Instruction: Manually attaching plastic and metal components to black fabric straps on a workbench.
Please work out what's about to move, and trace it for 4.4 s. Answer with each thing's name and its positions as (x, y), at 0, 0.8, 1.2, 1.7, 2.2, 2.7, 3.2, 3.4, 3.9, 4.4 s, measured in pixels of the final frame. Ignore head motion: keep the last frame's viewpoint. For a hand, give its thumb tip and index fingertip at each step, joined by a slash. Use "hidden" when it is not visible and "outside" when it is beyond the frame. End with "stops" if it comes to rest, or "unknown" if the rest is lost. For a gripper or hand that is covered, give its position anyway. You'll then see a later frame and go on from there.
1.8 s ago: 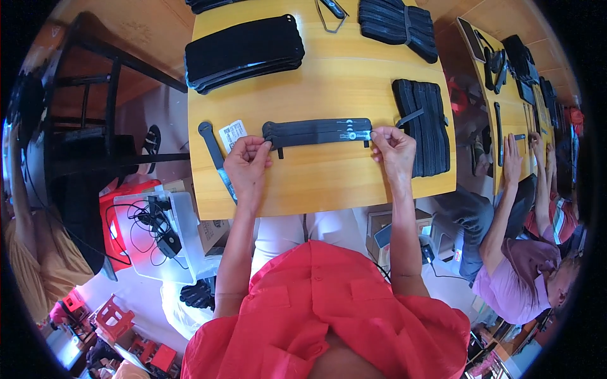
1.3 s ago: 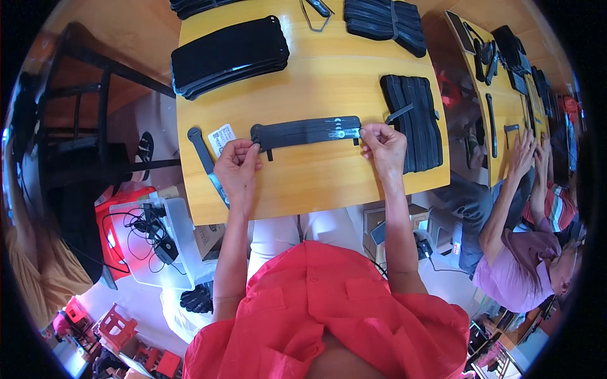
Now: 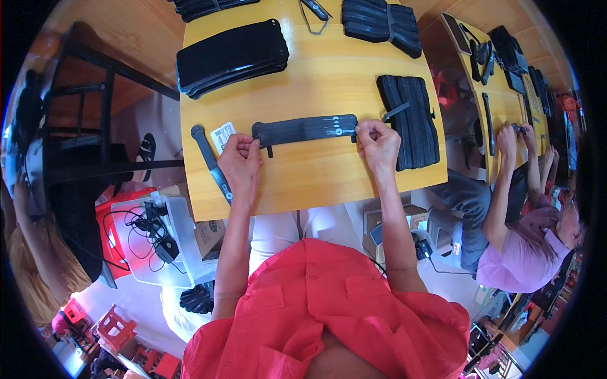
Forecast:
thin stack of black straps: (211, 162) (211, 162) (211, 162) (220, 183) (233, 199) (242, 191) (244, 193) (247, 190) (255, 182) (265, 183)
left hand: (257, 140)/(254, 141) (248, 139)/(247, 136) (204, 209)/(203, 205) (242, 216)/(247, 206) (273, 233)/(278, 216) (290, 231)/(290, 215) (299, 232)/(296, 216) (300, 235)/(298, 212) (307, 244)/(298, 210) (306, 239)/(311, 227)
right hand: (359, 127)/(359, 129) (365, 123)/(363, 121) (259, 189)/(259, 175) (256, 221)/(253, 211) (306, 253)/(302, 249) (319, 251)/(316, 250) (324, 248)/(321, 248) (323, 247)/(320, 249) (315, 249)/(314, 252) (311, 250)/(316, 243)

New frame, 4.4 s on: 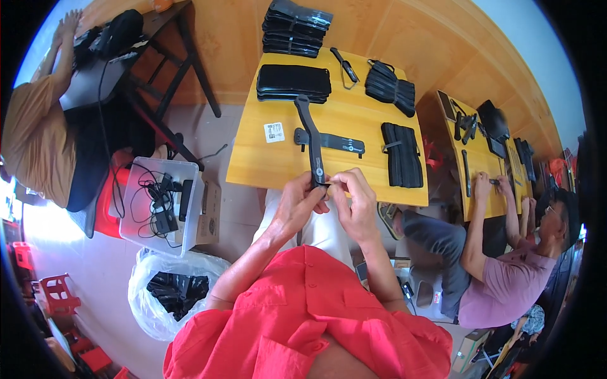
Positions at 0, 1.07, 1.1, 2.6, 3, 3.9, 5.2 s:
thin stack of black straps: (313, 136) (279, 184) (267, 174) (263, 138) stops
black printed fabric strap: hidden (497, 157) (499, 153) (326, 180) (330, 155) (328, 148) (329, 148)
left hand: (326, 188)/(329, 185) (248, 226)/(244, 240) (244, 215)/(243, 230) (295, 184)/(296, 188) (292, 154)/(290, 154) (289, 146)/(287, 146) (291, 145)/(289, 146)
right hand: (331, 188)/(336, 181) (500, 154)/(494, 161) (500, 156)/(494, 164) (365, 184)/(365, 181) (366, 161)/(364, 163) stops

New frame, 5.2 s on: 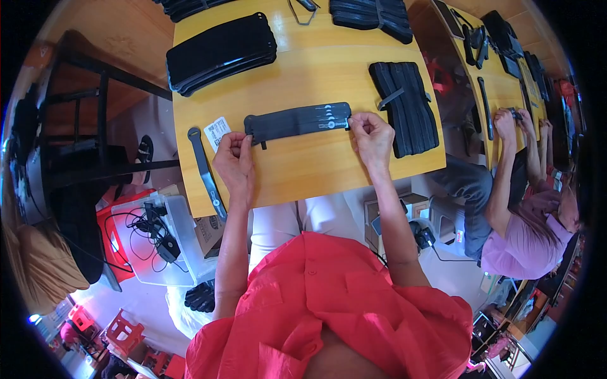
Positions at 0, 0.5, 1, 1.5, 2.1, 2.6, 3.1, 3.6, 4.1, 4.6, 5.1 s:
thin stack of black straps: (205, 171) (205, 171) (205, 171) (201, 186) (213, 209) (235, 200) (227, 197) (254, 222) (274, 240) (318, 253) (199, 217)
left hand: (248, 137)/(247, 138) (248, 135)/(244, 135) (218, 168)/(217, 165) (194, 220)/(193, 215) (261, 228)/(270, 211) (295, 230)/(294, 208) (291, 231)/(290, 207) (296, 255)/(279, 253) (288, 275)/(288, 281) (291, 283)/(286, 298) (183, 259)/(194, 271)
right hand: (352, 118)/(353, 119) (350, 118)/(354, 120) (361, 125)/(357, 125) (230, 209)/(216, 197) (288, 242)/(279, 233) (322, 246)/(317, 246) (315, 245)/(311, 249) (300, 259)/(297, 260) (302, 279)/(300, 278) (357, 235)/(355, 248) (504, 152)/(494, 162)

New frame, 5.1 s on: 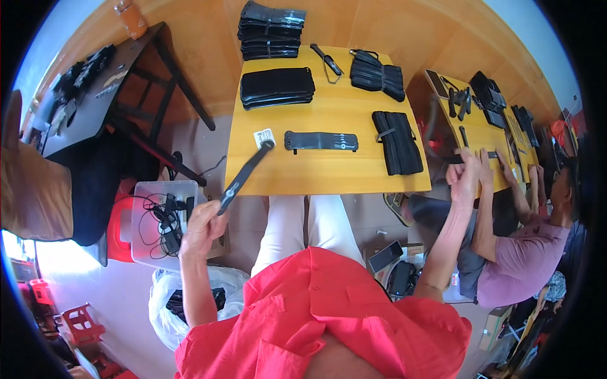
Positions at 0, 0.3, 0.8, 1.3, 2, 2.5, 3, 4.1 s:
thin stack of black straps: (244, 174) (256, 162) (257, 154) stops
black printed fabric strap: (430, 137) (392, 178) (358, 213) (329, 194) (323, 159) (322, 153) stops
left hand: (216, 203)/(218, 222) (249, 189)/(256, 202) (282, 191)/(283, 182) (298, 200)/(299, 204) (284, 156)/(285, 155) (284, 153)/(283, 151) stops
right hand: (465, 149)/(460, 159) (422, 166)/(417, 172) (363, 207)/(358, 203) (366, 185)/(363, 180) (362, 158)/(360, 160) (358, 153)/(359, 153) stops

